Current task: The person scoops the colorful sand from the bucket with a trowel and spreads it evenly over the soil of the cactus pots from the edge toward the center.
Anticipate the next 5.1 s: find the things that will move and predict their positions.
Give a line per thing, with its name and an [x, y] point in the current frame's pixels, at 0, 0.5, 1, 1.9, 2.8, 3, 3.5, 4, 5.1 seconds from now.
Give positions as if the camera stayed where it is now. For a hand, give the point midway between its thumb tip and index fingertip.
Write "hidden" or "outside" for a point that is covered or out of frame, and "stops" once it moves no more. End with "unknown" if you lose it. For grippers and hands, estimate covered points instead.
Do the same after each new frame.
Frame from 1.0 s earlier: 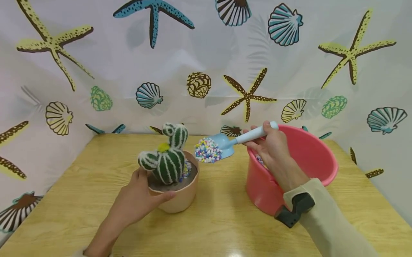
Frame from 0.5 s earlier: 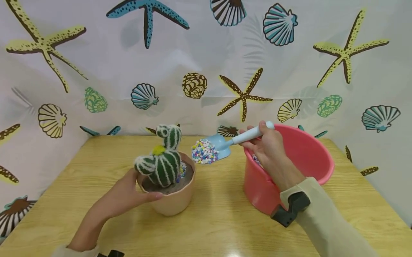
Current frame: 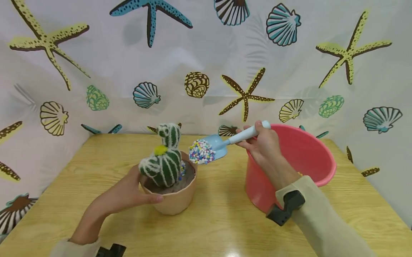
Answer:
light blue plastic trowel: [227, 142] [222, 143] [219, 142] [209, 143] [202, 143] [204, 141] [213, 138] [231, 133] [281, 125]
left hand: [160, 171] [159, 171] [159, 172] [156, 171] [158, 171] [157, 171] [152, 171] [150, 171] [145, 173]
right hand: [242, 121] [234, 121] [228, 119] [210, 114] [202, 119] [205, 116] [216, 112] [238, 109] [289, 104]

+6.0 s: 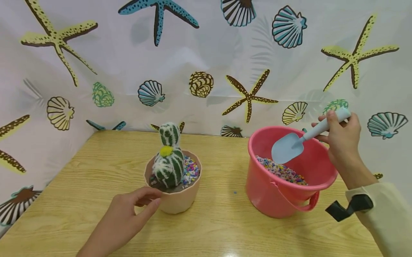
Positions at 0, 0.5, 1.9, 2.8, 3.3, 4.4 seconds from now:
light blue plastic trowel: [305, 137] [306, 142] [302, 148] [299, 153] [295, 154] [292, 151]
left hand: [158, 189] [189, 188] [241, 157] [249, 153] [246, 154] unknown
right hand: [308, 111] [299, 116] [286, 126] [287, 129] [288, 129] [293, 128]

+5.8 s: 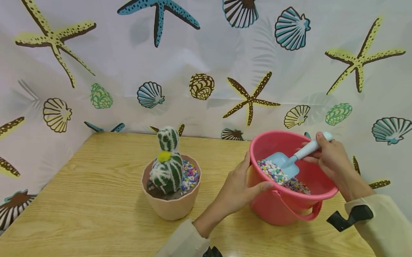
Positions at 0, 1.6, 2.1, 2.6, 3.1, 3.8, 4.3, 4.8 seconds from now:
light blue plastic trowel: [294, 158] [296, 154] [297, 149] [294, 147] [289, 143] [275, 142] [271, 143] [261, 147]
left hand: [247, 159] [245, 159] [236, 170] [223, 181] [202, 197] [179, 205] [168, 204] [158, 198]
right hand: [291, 134] [297, 131] [302, 128] [301, 127] [295, 125] [282, 122] [278, 123] [268, 125]

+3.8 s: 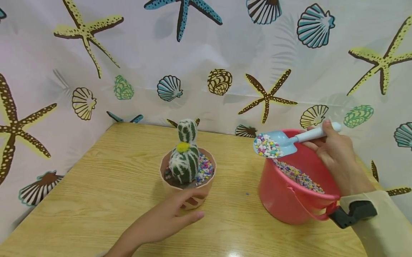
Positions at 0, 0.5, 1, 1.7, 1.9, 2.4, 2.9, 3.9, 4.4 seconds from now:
light blue plastic trowel: [292, 140] [288, 141] [278, 144] [262, 145] [260, 146] [257, 148] [257, 148] [252, 148] [248, 147]
left hand: [196, 194] [186, 192] [176, 186] [161, 167] [163, 164] [168, 161] [169, 164] [178, 167] [178, 165]
right hand: [300, 121] [296, 121] [286, 123] [271, 122] [269, 122] [264, 125] [263, 126] [262, 124] [258, 124]

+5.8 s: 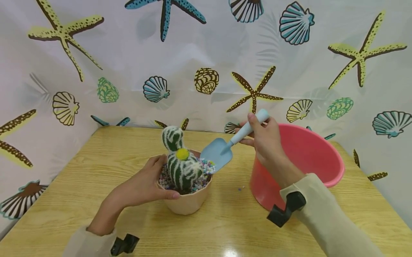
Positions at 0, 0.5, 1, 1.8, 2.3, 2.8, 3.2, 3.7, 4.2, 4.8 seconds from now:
light blue plastic trowel: [230, 143] [224, 144] [228, 139] [246, 138] [260, 136] [274, 131] [288, 128] [305, 131] [308, 136] [306, 138]
left hand: [167, 168] [166, 168] [166, 167] [165, 168] [161, 168] [159, 177] [167, 190] [191, 195] [214, 183] [224, 169]
right hand: [235, 117] [228, 118] [228, 114] [250, 111] [266, 110] [280, 105] [298, 102] [312, 105] [307, 109] [290, 116]

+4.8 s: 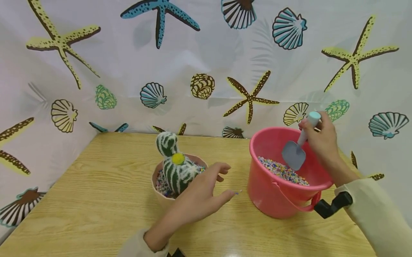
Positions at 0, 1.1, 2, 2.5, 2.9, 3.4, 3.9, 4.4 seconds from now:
light blue plastic trowel: [301, 141] [301, 147] [301, 148] [294, 148] [288, 148] [287, 154] [289, 157] [290, 155]
left hand: [220, 173] [234, 166] [245, 156] stops
right hand: [285, 119] [281, 129] [284, 131] [285, 126] [284, 126] [283, 129] stops

